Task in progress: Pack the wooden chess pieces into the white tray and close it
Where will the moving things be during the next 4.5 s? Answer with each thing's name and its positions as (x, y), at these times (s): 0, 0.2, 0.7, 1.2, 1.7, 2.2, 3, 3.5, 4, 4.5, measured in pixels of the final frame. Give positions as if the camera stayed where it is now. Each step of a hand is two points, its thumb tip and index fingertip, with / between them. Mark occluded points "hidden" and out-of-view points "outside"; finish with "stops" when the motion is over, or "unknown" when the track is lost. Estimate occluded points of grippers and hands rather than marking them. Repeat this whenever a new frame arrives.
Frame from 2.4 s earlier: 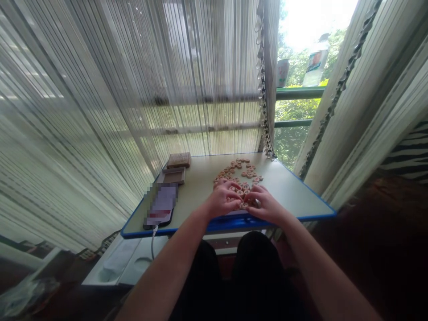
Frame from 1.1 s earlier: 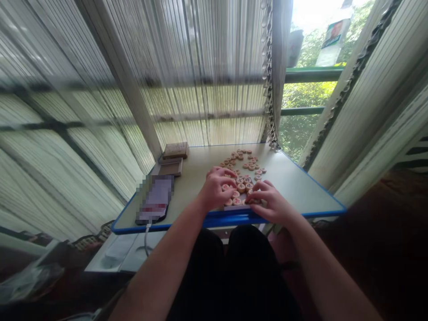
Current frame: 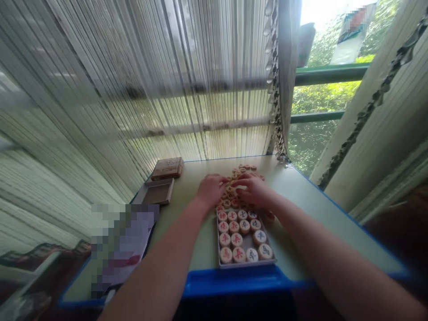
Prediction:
round wooden chess piece: hidden hidden (237, 186) (237, 180) (238, 188) (241, 198) (254, 240) hidden hidden hidden
left hand: (226, 182)/(230, 181) (229, 188)/(231, 188) (230, 187)/(235, 186) (237, 184)/(238, 182) (239, 188)/(236, 190) (238, 194)/(235, 200) (233, 225)/(233, 226) stops
right hand: (237, 189)/(231, 186) (236, 191)/(231, 191) (237, 190)/(234, 188) (236, 184)/(235, 181) (239, 192)/(236, 185) (241, 204)/(240, 196) (253, 248)/(248, 239) (255, 248)/(246, 237) (255, 247)/(245, 239) (255, 250)/(250, 250)

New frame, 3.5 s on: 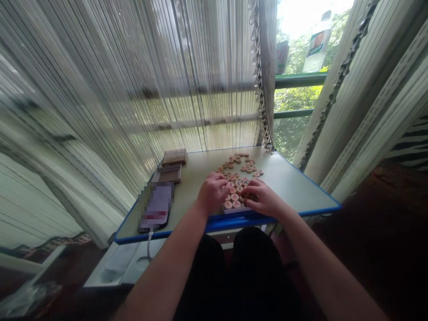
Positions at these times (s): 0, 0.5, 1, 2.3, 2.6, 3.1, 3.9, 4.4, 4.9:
round wooden chess piece: hidden hidden hidden hidden (229, 172) (227, 165) (233, 165) (244, 194) (243, 196)
left hand: (230, 184)/(230, 190) (231, 185)/(229, 191) (230, 184)/(229, 190) (225, 172)/(227, 173) (223, 174)/(225, 171) (227, 165)/(226, 163) (233, 170)/(234, 164) (236, 195)/(241, 193) (239, 198)/(243, 198)
right hand: (246, 201)/(239, 195) (246, 200)/(239, 196) (246, 200)/(242, 202) (231, 173)/(228, 172) (231, 172)/(228, 172) (227, 166)/(227, 164) (233, 169)/(232, 164) (245, 197)/(242, 190) (244, 198)/(241, 192)

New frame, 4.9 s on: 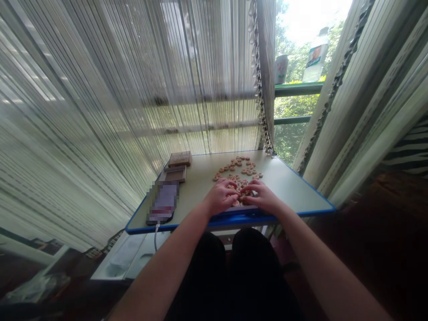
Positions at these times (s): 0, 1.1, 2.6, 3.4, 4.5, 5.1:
round wooden chess piece: hidden hidden hidden (229, 176) (232, 172) (242, 187)
left hand: (238, 197)/(242, 197) (227, 184)/(233, 185) (218, 175)/(217, 172) (226, 176)/(228, 174) (232, 173)/(229, 172) (239, 191)/(238, 183)
right hand: (243, 198)/(241, 192) (245, 194)/(243, 193) (227, 178)/(228, 179) (230, 177)/(228, 175) (231, 172)/(231, 171) (243, 189)/(242, 186)

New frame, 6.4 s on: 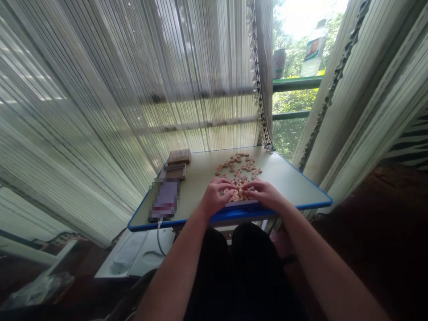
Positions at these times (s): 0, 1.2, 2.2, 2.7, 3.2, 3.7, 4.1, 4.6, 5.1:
left hand: (235, 191)/(238, 189) (244, 202)/(239, 181) (240, 198)/(240, 190) (237, 198)/(240, 193) (231, 196)/(238, 194) (236, 200)/(243, 199) (239, 199)/(242, 194) (239, 199)/(242, 194) (229, 193)/(234, 193)

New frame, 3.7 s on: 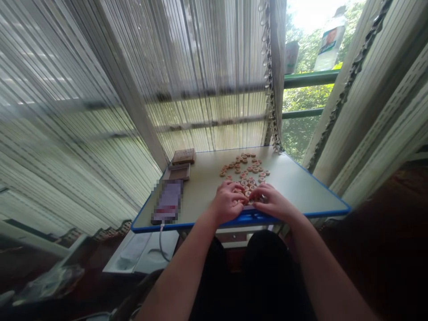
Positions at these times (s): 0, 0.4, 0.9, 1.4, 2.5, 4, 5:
left hand: (241, 203)/(249, 203) (245, 203)/(248, 197) (245, 202)/(248, 198) (234, 196)/(240, 196) (230, 197)/(237, 200) (223, 195)/(228, 187) (225, 194)/(229, 188)
right hand: (254, 203)/(250, 200) (255, 200)/(251, 197) (255, 200)/(251, 198) (252, 202)/(247, 199) (248, 207)/(244, 202) (249, 208)/(249, 177) (246, 206)/(246, 179)

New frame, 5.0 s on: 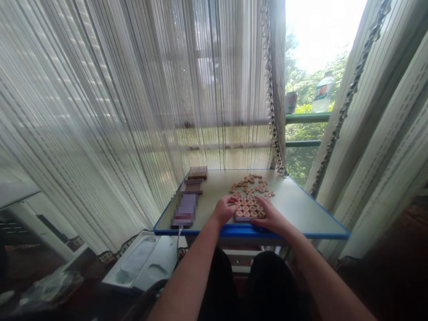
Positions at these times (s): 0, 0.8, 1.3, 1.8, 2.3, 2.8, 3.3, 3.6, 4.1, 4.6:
printed chess box lid: (198, 171) (198, 171) (196, 173) (200, 173) (200, 171) (196, 168) (210, 170) (251, 187) (249, 202) (249, 203)
left hand: (235, 207)/(238, 202) (183, 168)/(187, 169) (186, 170)/(192, 173) unknown
right hand: (253, 220)/(254, 196) (206, 169)/(205, 170) (202, 173)/(202, 174) (205, 175)/(209, 172) (205, 174)/(207, 171) (203, 170)/(202, 169) (218, 169)/(225, 162) (265, 188)/(265, 182) (261, 203)/(259, 199) (260, 204)/(260, 200)

